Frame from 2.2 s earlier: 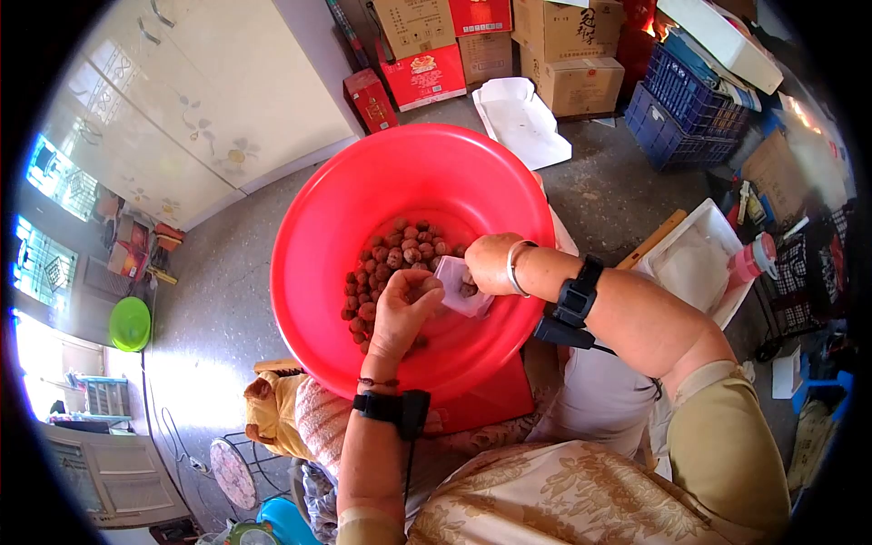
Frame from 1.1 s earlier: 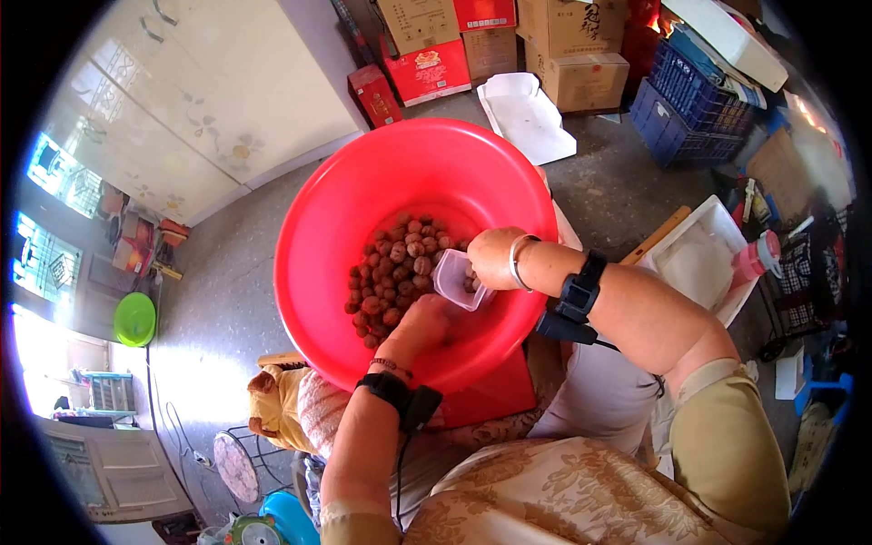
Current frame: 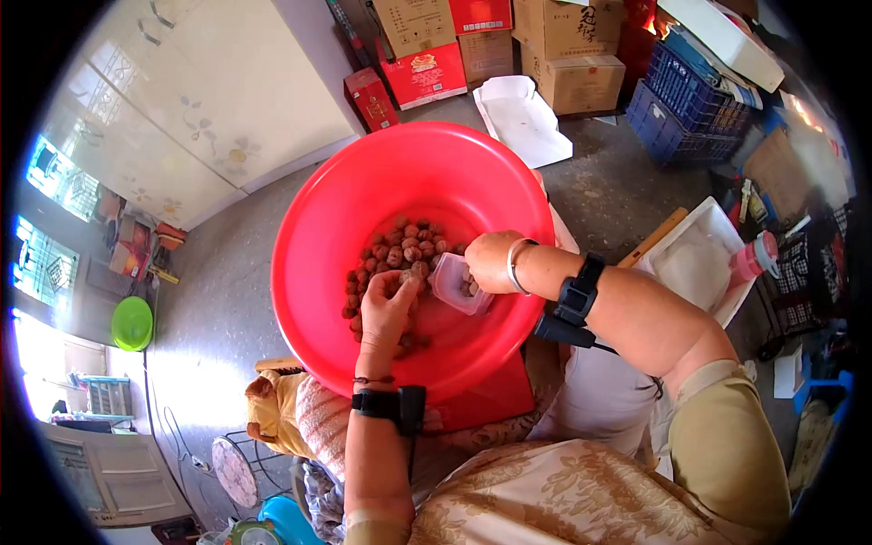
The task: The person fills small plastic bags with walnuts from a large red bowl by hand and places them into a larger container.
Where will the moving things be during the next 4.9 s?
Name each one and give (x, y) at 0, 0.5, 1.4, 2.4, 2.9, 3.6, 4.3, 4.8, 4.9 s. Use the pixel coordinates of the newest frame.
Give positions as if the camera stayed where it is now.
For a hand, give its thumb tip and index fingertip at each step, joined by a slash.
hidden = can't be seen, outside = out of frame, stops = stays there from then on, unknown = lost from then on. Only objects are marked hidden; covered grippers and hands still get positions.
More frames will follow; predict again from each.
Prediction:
handful of brown walnuts: hidden hidden hidden hidden hidden (414, 313) (426, 288) stops
left hand: (415, 276)/(409, 275) (419, 275)/(426, 278) (405, 294)/(402, 287) (442, 346)/(442, 333) (451, 347)/(446, 344) (419, 283)/(423, 285) (410, 272)/(424, 265) (415, 277)/(425, 263) (418, 280)/(426, 264)

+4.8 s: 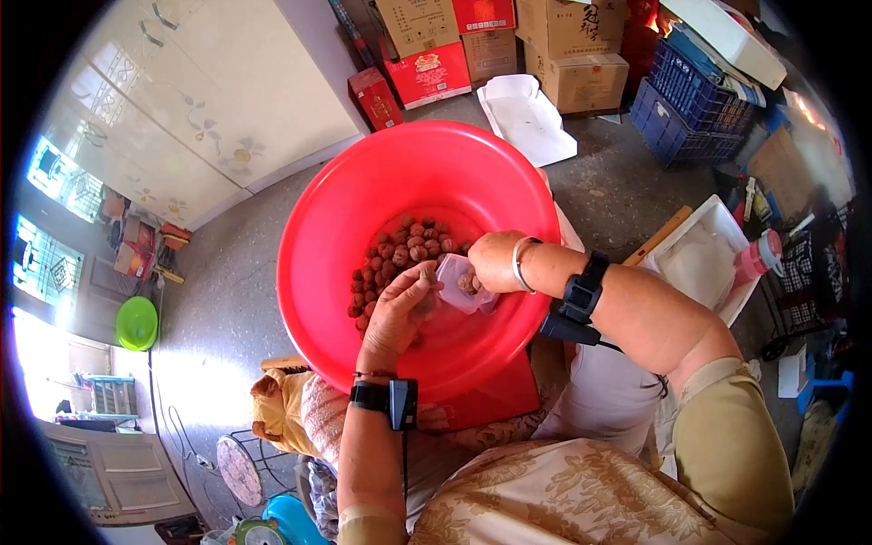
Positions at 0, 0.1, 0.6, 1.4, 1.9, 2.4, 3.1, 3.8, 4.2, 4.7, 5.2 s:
handful of brown walnuts: (426, 287) (429, 285) (446, 283) (435, 292) hidden hidden hidden hidden hidden hidden hidden
left hand: (421, 275)/(431, 261) (424, 278)/(431, 262) (431, 274)/(447, 267) (432, 293)/(445, 265) (417, 276)/(426, 258) (426, 314)/(424, 302) (442, 339)/(440, 329) (415, 271)/(422, 263) (439, 330)/(438, 319) (433, 306)/(423, 307) (403, 268)/(408, 263)

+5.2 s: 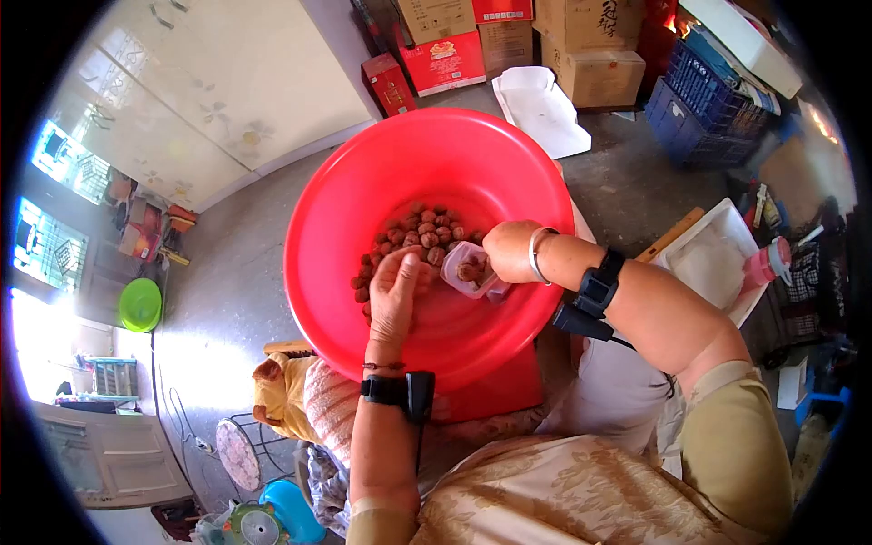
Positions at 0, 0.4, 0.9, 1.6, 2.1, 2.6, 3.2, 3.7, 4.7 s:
left hand: (416, 253)/(421, 248) (386, 287)/(377, 277) (404, 293)/(395, 287) (429, 264)/(432, 261) (430, 286)/(425, 280) (452, 335)/(456, 317) (432, 268)/(427, 268) (436, 262)/(442, 263) (449, 268)/(445, 270)
right hand: (506, 263)/(506, 259) (506, 265)/(505, 260) (507, 266)/(507, 261) (507, 265)/(506, 262) (504, 267)/(505, 262) (505, 270)/(506, 265) (508, 259)/(506, 256) (505, 258)/(505, 256) (493, 248)/(508, 249)

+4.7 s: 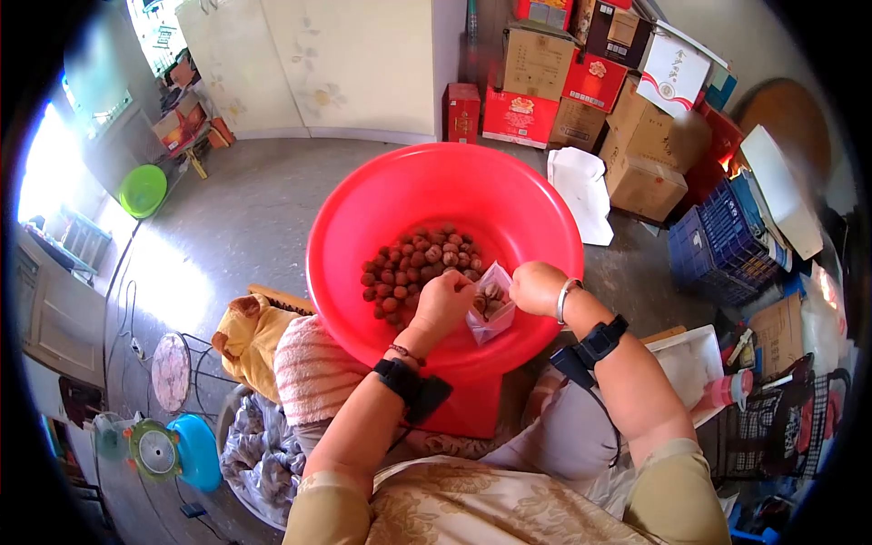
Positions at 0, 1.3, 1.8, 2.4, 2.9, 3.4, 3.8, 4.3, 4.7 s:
small translucent plastic bag: (490, 302) (442, 294) (195, 388) (254, 466) (295, 459) (302, 465) (300, 459) (298, 456) (294, 449)
left hand: (473, 283)/(467, 285) (426, 279)/(418, 279) (164, 393)/(162, 398) (228, 473)/(226, 477) (275, 465)/(272, 466) (278, 469)/(273, 468) (282, 463)/(279, 460) (316, 467)/(305, 447) (319, 468)/(311, 448)
right hand: (514, 283)/(524, 290) (505, 272)/(515, 271) (511, 275)/(520, 274) (518, 278)/(526, 278) (511, 281)/(519, 282) (512, 283)/(518, 283) (508, 287)/(514, 287) stops

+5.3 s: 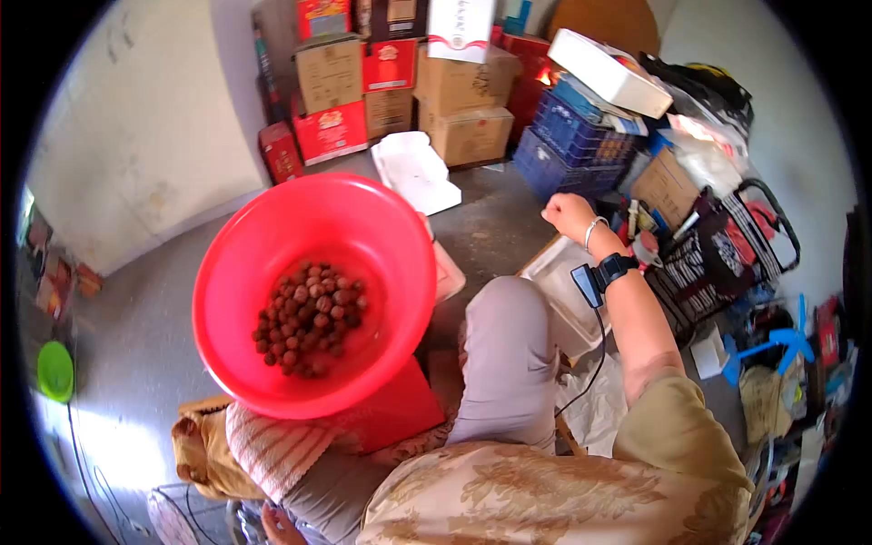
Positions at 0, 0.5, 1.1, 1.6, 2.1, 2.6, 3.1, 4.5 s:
small translucent plastic bag: hidden hidden (582, 273) (577, 244) (398, 227) (325, 302) (342, 298) (368, 306)
left hand: (276, 508)/(264, 498) (202, 420)/(200, 410) (249, 350)/(254, 340) (284, 342)/(290, 336) (336, 308)/(338, 300) (315, 310)/(315, 314) (319, 308)/(320, 314) (346, 314)/(347, 305)
right hand: (542, 210)/(551, 211) (562, 295)/(572, 294) (583, 274)/(582, 275) (584, 245)/(584, 251) (405, 238)/(410, 234) (336, 291)/(342, 287) (342, 269)/(350, 272) (370, 286)/(374, 289)

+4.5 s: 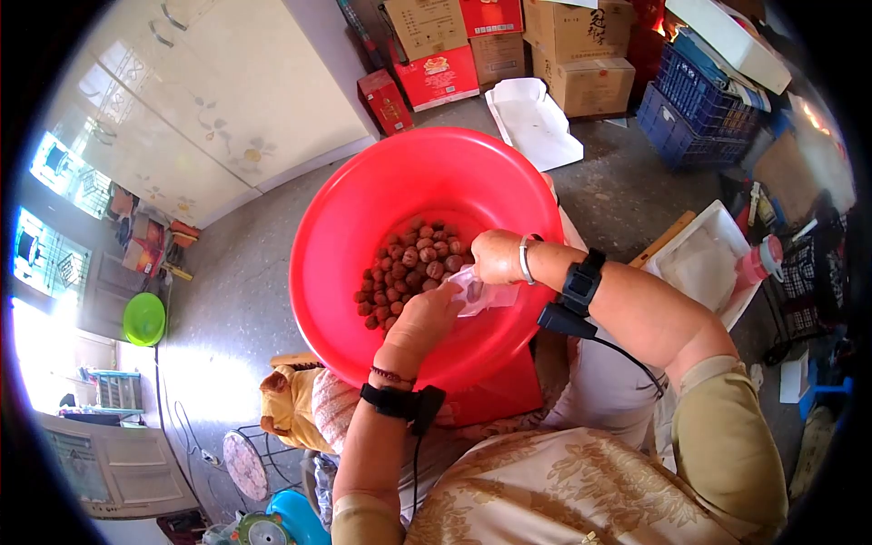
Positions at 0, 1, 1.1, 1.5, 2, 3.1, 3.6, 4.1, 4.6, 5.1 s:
handful of brown walnuts: hidden hidden hidden hidden (432, 311) (434, 274) (441, 286) (448, 279) hidden hidden
left hand: (458, 298)/(459, 288) (451, 319)/(454, 302) (449, 318)/(451, 302) (446, 336)/(448, 316) (444, 290)/(440, 291) (428, 269)/(434, 273) (451, 283)/(449, 264) (454, 287)/(452, 261) (402, 271)/(401, 264) (428, 325)/(426, 311)

